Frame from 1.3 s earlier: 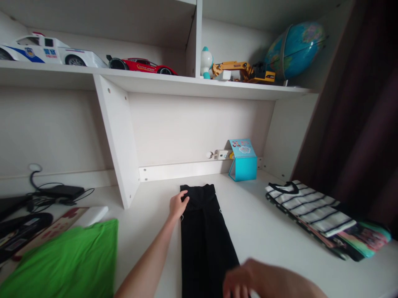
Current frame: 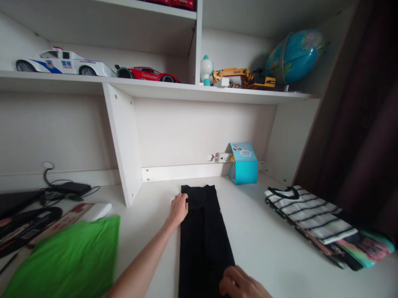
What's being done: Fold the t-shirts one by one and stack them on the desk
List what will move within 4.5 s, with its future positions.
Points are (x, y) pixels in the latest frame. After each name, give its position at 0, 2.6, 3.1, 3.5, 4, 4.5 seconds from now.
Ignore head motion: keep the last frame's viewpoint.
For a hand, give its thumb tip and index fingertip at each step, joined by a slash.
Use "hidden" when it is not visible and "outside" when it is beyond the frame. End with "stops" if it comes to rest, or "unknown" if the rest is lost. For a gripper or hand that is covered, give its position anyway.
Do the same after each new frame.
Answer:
black t-shirt with white lettering: (204, 242) (206, 252) (217, 256) (208, 235) (212, 186) (212, 216)
right hand: outside/(222, 295) outside/(209, 289) (254, 269)/(242, 258) (212, 200)/(214, 199) (233, 187)/(230, 182) (236, 214)/(224, 208)

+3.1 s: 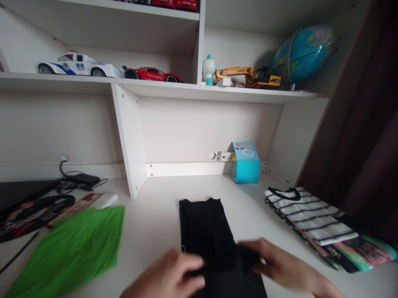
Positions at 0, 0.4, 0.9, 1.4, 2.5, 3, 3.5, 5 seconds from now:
black t-shirt with white lettering: (210, 247) (205, 228) (210, 181) (209, 212) (220, 243) (240, 241) (221, 202) (333, 221)
right hand: (244, 260)/(234, 250) (211, 196)/(213, 196) (229, 184)/(227, 179) (232, 210)/(222, 204) (244, 248)/(255, 258) (255, 219)/(249, 214) (246, 221)/(240, 217) (325, 190)/(325, 180)

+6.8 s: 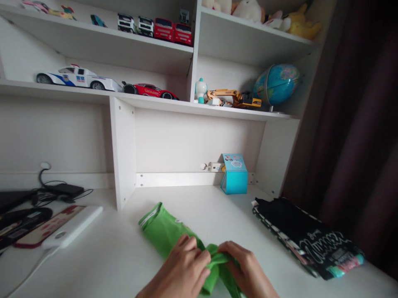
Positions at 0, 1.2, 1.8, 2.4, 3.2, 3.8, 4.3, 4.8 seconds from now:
green t-shirt with beer mug print: (183, 242) (271, 268) (241, 242) (205, 229) (200, 215) (202, 225) (195, 229) (190, 230)
left hand: (207, 273)/(208, 279) (226, 264)/(233, 240) (186, 204)/(186, 204) (148, 209)/(147, 213) (148, 223)/(156, 220) (185, 207)/(186, 206) (168, 210)/(172, 206) (147, 197)/(147, 192)
right hand: (221, 260)/(216, 264) (297, 213)/(290, 212) (287, 227)/(281, 227) (264, 227)/(261, 227) (250, 222)/(249, 225) (218, 233)/(215, 220) (218, 235)/(216, 221) (220, 237)/(217, 223)

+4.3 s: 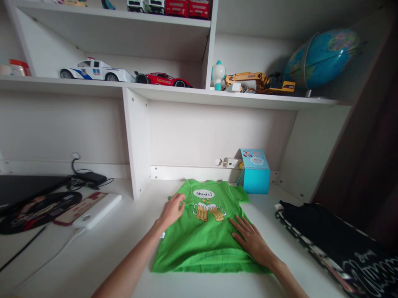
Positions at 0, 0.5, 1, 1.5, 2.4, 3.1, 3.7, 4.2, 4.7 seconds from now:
green t-shirt with beer mug print: (208, 229) (206, 228) (208, 231) (208, 231) (207, 241) stops
left hand: (181, 204)/(185, 200) (160, 189)/(161, 184) (186, 219)/(184, 206) (187, 219)/(185, 205) (187, 212)/(185, 201) (185, 211)/(181, 198) (186, 210)/(179, 198) (185, 210)/(180, 198) (197, 222)/(198, 209)
right hand: (233, 235)/(231, 220) (235, 238)/(232, 222) (238, 246)/(234, 226) (243, 255)/(238, 233) (225, 201)/(227, 194) (199, 193)/(203, 187) (187, 195)/(191, 187) (245, 242)/(245, 224) outside/(195, 270)

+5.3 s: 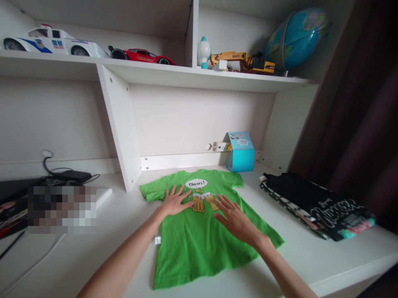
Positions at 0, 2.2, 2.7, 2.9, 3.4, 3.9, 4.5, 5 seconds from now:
green t-shirt with beer mug print: (202, 223) (218, 215) (216, 214) (216, 214) (216, 214) (212, 217) (218, 218) (214, 215)
left hand: (193, 204)/(191, 190) (198, 168)/(196, 166) (187, 178)/(185, 173) (188, 184)/(183, 177) (192, 184)/(188, 179) (191, 183)/(190, 177) (196, 188)/(191, 178) (185, 177)/(184, 173)

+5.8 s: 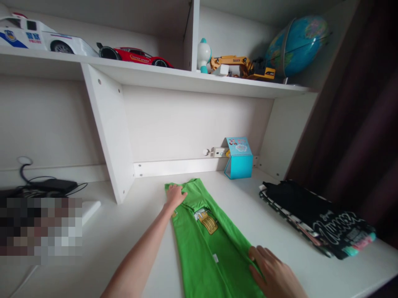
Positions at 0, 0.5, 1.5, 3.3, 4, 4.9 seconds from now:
green t-shirt with beer mug print: (211, 236) (205, 235) (204, 229) (230, 290) (208, 231) (209, 240)
left hand: (187, 194)/(183, 191) (183, 190)/(181, 191) (210, 191)/(202, 182) outside (184, 208)/(184, 203) (181, 217)/(188, 209)
right hand: (254, 264)/(250, 263) (244, 257)/(243, 266) (229, 262)/(225, 240) outside/(278, 287) (219, 204)/(218, 198) (229, 225)/(220, 222)

